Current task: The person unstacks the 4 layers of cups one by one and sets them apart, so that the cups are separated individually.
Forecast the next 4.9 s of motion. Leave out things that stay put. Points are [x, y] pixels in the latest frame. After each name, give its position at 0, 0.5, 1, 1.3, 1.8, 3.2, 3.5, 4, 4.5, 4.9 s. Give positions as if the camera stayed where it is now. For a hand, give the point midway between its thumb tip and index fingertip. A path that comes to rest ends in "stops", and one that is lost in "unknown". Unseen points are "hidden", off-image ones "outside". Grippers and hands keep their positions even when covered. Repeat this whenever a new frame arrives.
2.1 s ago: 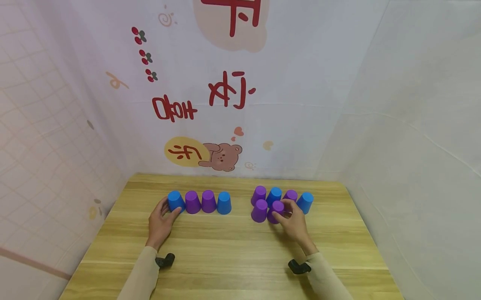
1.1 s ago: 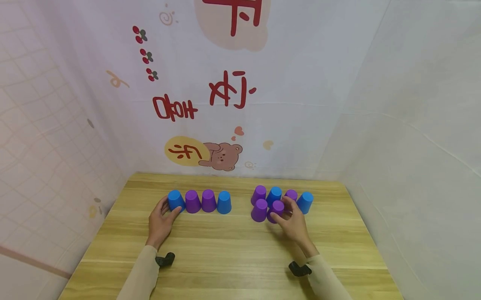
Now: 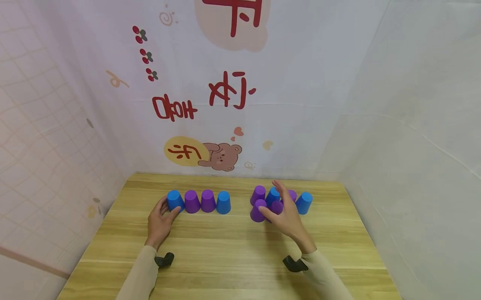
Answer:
blue plastic cup: [223, 203] [223, 203] [223, 203] [223, 203] [223, 203] [223, 203] [224, 203] [228, 201] [236, 199] [244, 195]
right hand: [267, 195] [244, 191] [226, 194] [222, 196] [220, 196] [222, 198] [222, 198] [227, 195] [235, 194] [244, 191]

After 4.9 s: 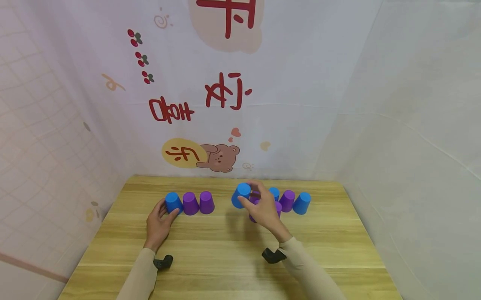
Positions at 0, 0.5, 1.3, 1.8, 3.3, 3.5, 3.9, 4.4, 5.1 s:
blue plastic cup: [241, 196] [255, 193] [275, 195] [285, 199] [290, 213] stops
right hand: [241, 192] [256, 188] [277, 191] [288, 195] [293, 210] stops

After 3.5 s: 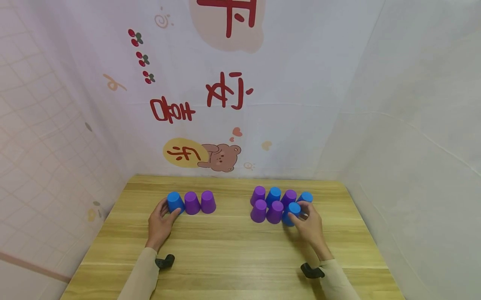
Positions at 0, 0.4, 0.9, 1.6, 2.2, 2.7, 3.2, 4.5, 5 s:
right hand: [294, 211] [294, 211] [293, 212] [292, 211] [298, 210] [302, 208] [289, 200] [222, 197] [211, 196]

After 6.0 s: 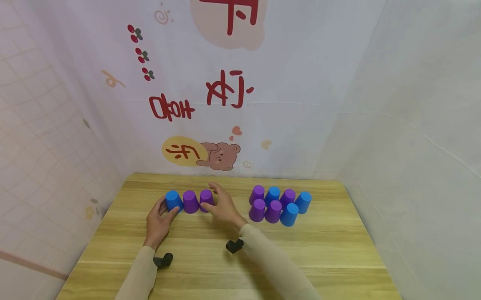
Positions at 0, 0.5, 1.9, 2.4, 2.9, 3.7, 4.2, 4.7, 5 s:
purple plastic cup: [207, 200] [206, 201] [210, 198] [225, 197] [242, 201] [285, 201] [309, 204] [314, 209] [313, 213]
right hand: [203, 194] [203, 195] [208, 194] [225, 193] [243, 198] [291, 201] [315, 203] [319, 207] [317, 209]

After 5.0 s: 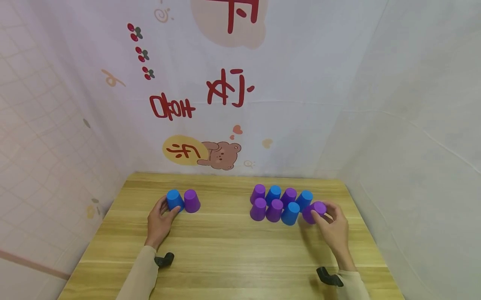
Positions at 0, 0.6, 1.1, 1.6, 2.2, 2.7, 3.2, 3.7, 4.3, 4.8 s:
right hand: [319, 209] [313, 212] [311, 211] [310, 212] [311, 211] [317, 206] [318, 204] [308, 199] [277, 195] [249, 195]

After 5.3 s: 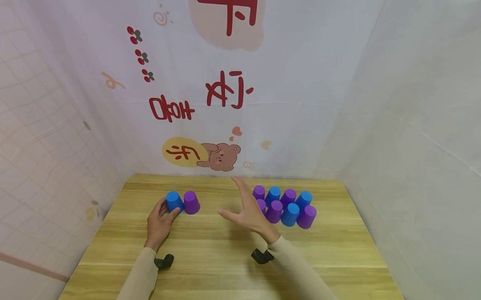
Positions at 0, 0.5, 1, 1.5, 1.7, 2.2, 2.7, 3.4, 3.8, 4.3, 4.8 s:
purple plastic cup: [191, 203] [191, 203] [191, 203] [191, 203] [191, 203] [191, 203] [191, 202] [191, 202] [192, 202] [193, 202] [202, 205]
right hand: [224, 194] [205, 194] [197, 193] [190, 194] [188, 194] [186, 196] [186, 197] [186, 198] [187, 197] [189, 197] [197, 200]

